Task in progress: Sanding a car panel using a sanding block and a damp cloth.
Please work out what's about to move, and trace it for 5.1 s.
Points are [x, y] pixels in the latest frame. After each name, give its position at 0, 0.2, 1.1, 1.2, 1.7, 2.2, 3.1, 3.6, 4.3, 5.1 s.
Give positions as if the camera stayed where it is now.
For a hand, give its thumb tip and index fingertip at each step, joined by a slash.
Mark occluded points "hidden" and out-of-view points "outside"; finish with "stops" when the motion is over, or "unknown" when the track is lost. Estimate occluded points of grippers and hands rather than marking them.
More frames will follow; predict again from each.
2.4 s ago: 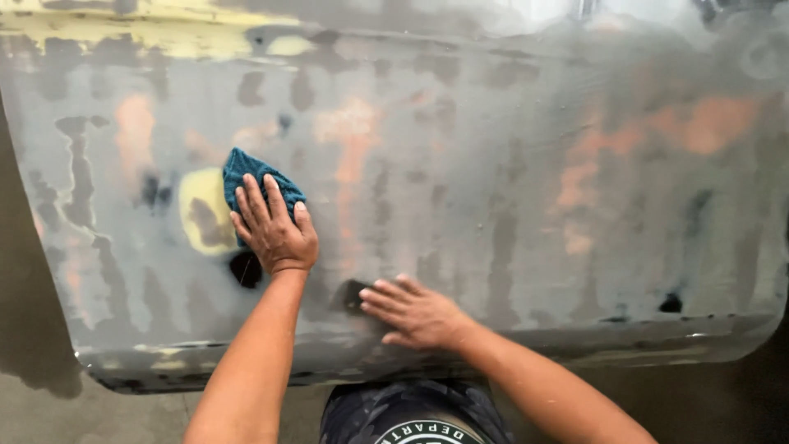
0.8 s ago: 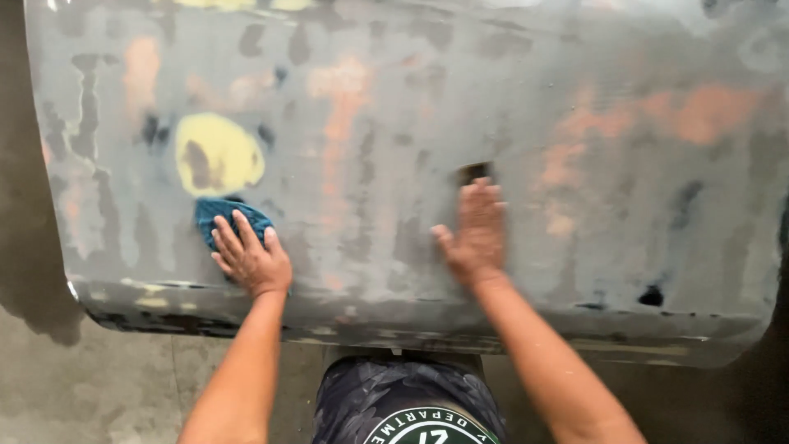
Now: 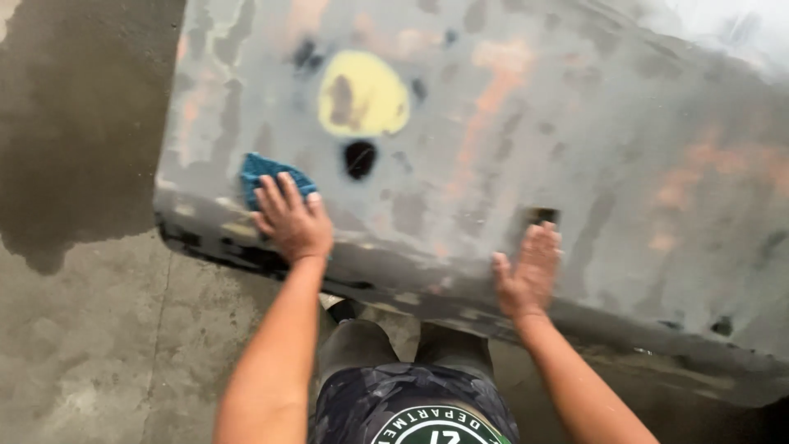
blue cloth: [274, 184] [345, 181] [250, 162] [266, 175] [346, 244] [339, 211] outside outside outside outside
black sanding block: [542, 223] [421, 178] [288, 157] [281, 164] [333, 205] [306, 193] [49, 26] outside outside outside
left hand: [326, 194]/[294, 169] [369, 218]/[347, 182] [285, 191]/[278, 158] [278, 191]/[279, 160] [302, 213]/[321, 190] [290, 223]/[283, 194] [40, 42]/[42, 33] outside outside outside
right hand: [498, 253]/[537, 224] [394, 213]/[417, 181] [304, 206]/[294, 166] [295, 215]/[287, 176] [338, 240]/[326, 215] [341, 229]/[364, 203] [33, 37]/outside outside outside outside

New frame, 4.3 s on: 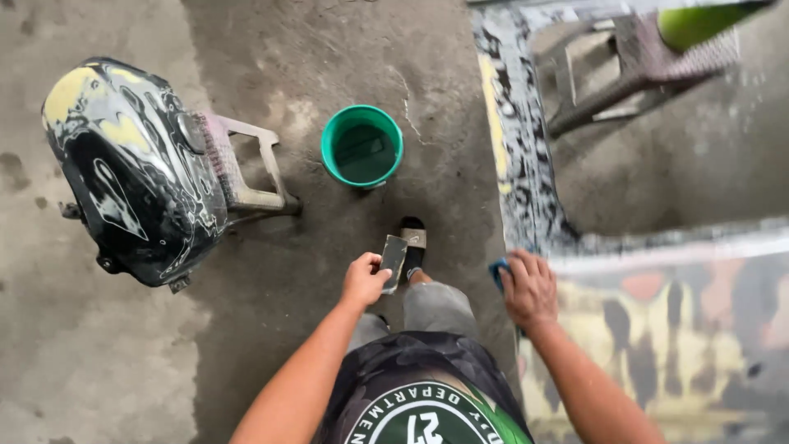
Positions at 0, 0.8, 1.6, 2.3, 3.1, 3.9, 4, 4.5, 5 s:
blue cloth: [503, 273] [420, 90] [390, 141] [373, 168] [365, 160] [368, 166] [368, 166] [369, 169] hidden
black sanding block: [392, 263] [393, 159] [364, 164] [355, 162] [350, 160] [357, 160] [358, 160] [363, 160] hidden
left hand: [389, 272]/[385, 264] [394, 166]/[387, 163] [365, 171]/[358, 168] [356, 172]/[350, 167] [353, 168]/[347, 165] [356, 180]/[351, 180] [356, 178]/[350, 179] [367, 171]/[365, 167] [353, 184]/[351, 183]
right hand: [506, 272]/[510, 260] [426, 114]/[426, 103] [380, 169]/[384, 157] [373, 171]/[372, 165] [374, 164]/[376, 167] [372, 169]/[375, 154] [377, 175]/[379, 170] [372, 155]/[374, 160] [374, 183]/[377, 177]

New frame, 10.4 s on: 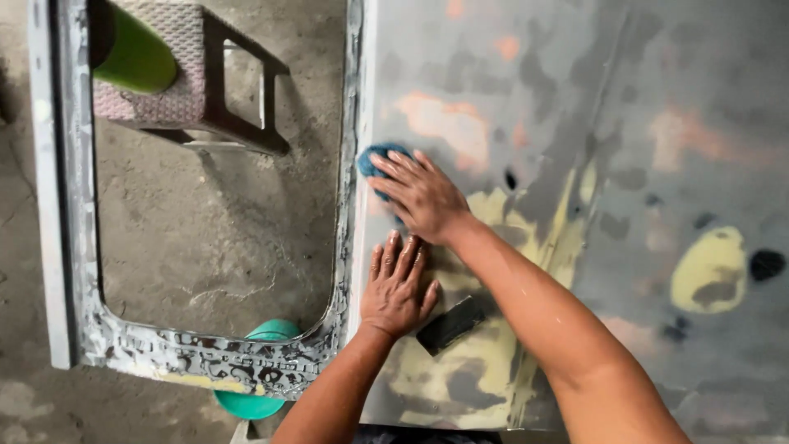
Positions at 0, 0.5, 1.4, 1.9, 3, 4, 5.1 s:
blue cloth: [386, 168] [539, 114] [647, 237] [522, 271] [657, 304] [584, 202] [575, 323]
left hand: [435, 287]/[421, 247] [435, 287]/[422, 241] [438, 291]/[425, 244] [483, 290]/[467, 244] [686, 355]/[690, 313] [609, 236]/[599, 196] [601, 362]/[601, 320]
right hand: [387, 203]/[372, 178] [507, 137]/[521, 105] [621, 232]/[648, 218] [574, 273]/[553, 253] [705, 274]/[731, 247] [723, 275]/[740, 254] [670, 310]/[704, 290]

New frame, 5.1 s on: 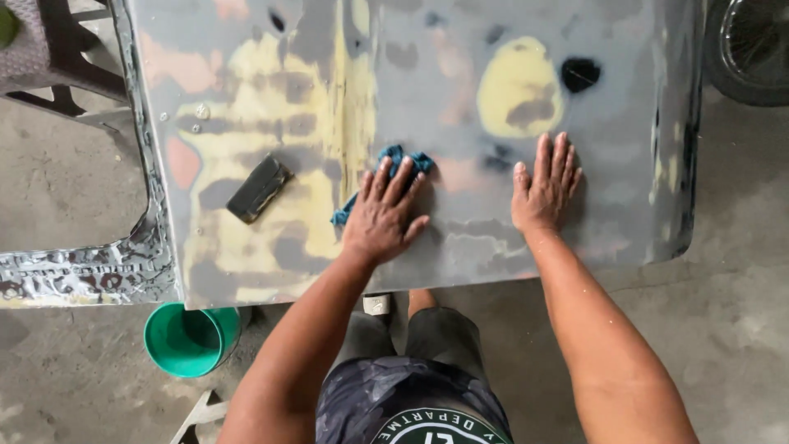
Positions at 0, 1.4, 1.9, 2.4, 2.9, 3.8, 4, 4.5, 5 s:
blue cloth: [388, 179] [481, 180] [477, 162] [497, 128] [476, 44] [494, 89] [364, 13] [441, 143] [290, 229]
left hand: [426, 219]/[419, 173] [510, 214]/[502, 173] [490, 194]/[489, 155] [517, 151]/[519, 117] [494, 73]/[488, 31] [497, 123]/[515, 98] [391, 53]/[384, 13] [449, 178]/[455, 153] [322, 246]/[300, 218]
right hand: [519, 167]/[548, 136] [562, 205]/[590, 173] [565, 179]/[580, 152] [526, 113]/[542, 81] [536, 78]/[554, 51] [546, 66]/[568, 45] [533, 72]/[567, 46] [532, 83]/[567, 55] [417, 113]/[419, 76]

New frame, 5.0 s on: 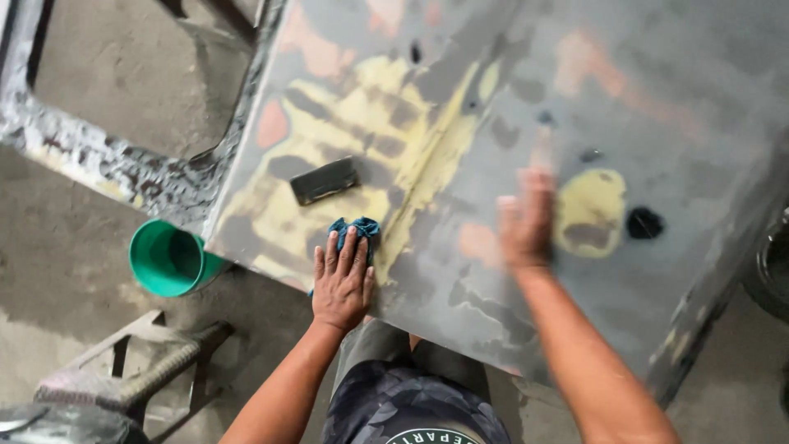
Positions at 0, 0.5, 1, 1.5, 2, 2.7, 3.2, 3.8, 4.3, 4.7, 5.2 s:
blue cloth: [351, 242] [343, 239] [454, 88] [454, 82] [452, 81] [453, 82] [454, 79] [451, 85] stops
black sanding block: [324, 180] [382, 154] [464, 195] [484, 169] [501, 118] [572, 9] [499, 133] [565, 106] [584, 98] [504, 187] [501, 197]
left hand: [371, 270]/[365, 237] [364, 267]/[358, 234] [470, 126]/[471, 87] [465, 125]/[470, 84] [465, 121]/[465, 83] [465, 125]/[466, 84] [466, 121]/[466, 80] [462, 126]/[463, 86] stops
right hand: [508, 199]/[528, 172] [380, 181]/[366, 153] [446, 234]/[459, 190] [470, 202]/[480, 161] [482, 150]/[485, 106] [531, 44]/[553, 4] [490, 162]/[489, 117] [551, 143]/[558, 106] [559, 137]/[575, 99] [509, 220]/[506, 182] [517, 216]/[516, 180]

